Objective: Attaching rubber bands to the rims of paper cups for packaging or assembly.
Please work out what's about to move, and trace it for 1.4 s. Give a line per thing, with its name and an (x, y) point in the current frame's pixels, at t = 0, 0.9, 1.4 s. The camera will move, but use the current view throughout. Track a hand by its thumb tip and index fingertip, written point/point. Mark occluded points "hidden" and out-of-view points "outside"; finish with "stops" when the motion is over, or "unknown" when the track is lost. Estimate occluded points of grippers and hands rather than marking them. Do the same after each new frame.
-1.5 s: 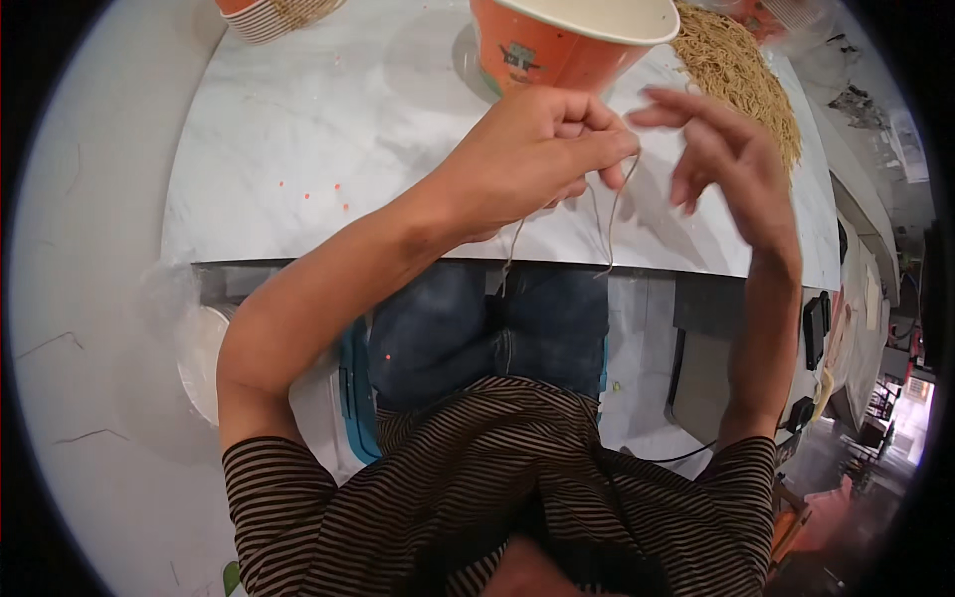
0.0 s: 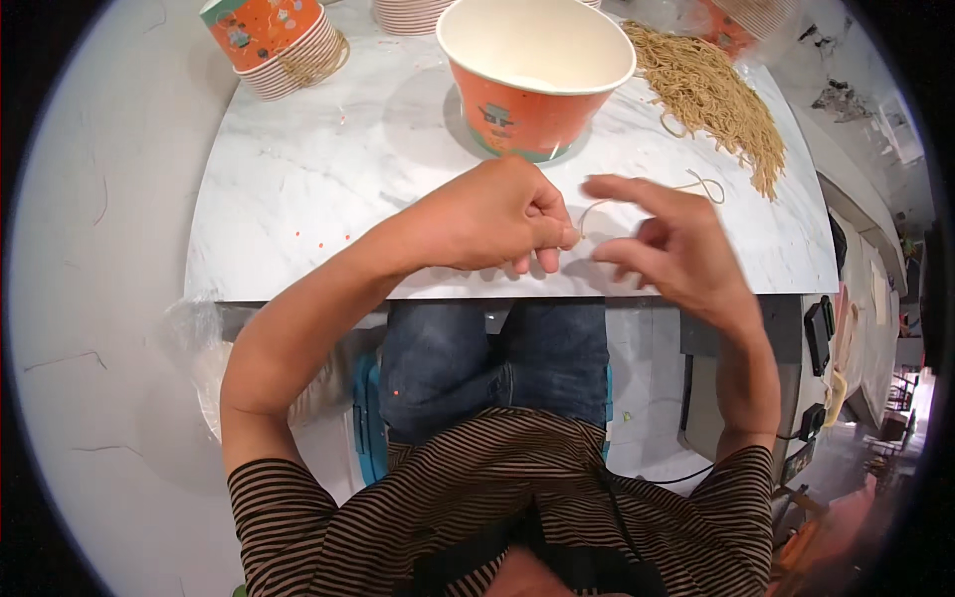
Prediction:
large orange paper cup: (534, 78) (516, 49) (494, 52)
thin tan string: (615, 201) (684, 187) (651, 156)
left hand: (566, 237)/(554, 253) (621, 106)/(617, 73) (511, 88)/(512, 66)
right hand: (608, 247)/(601, 190) (698, 121)/(680, 130) (618, 55)/(598, 64)

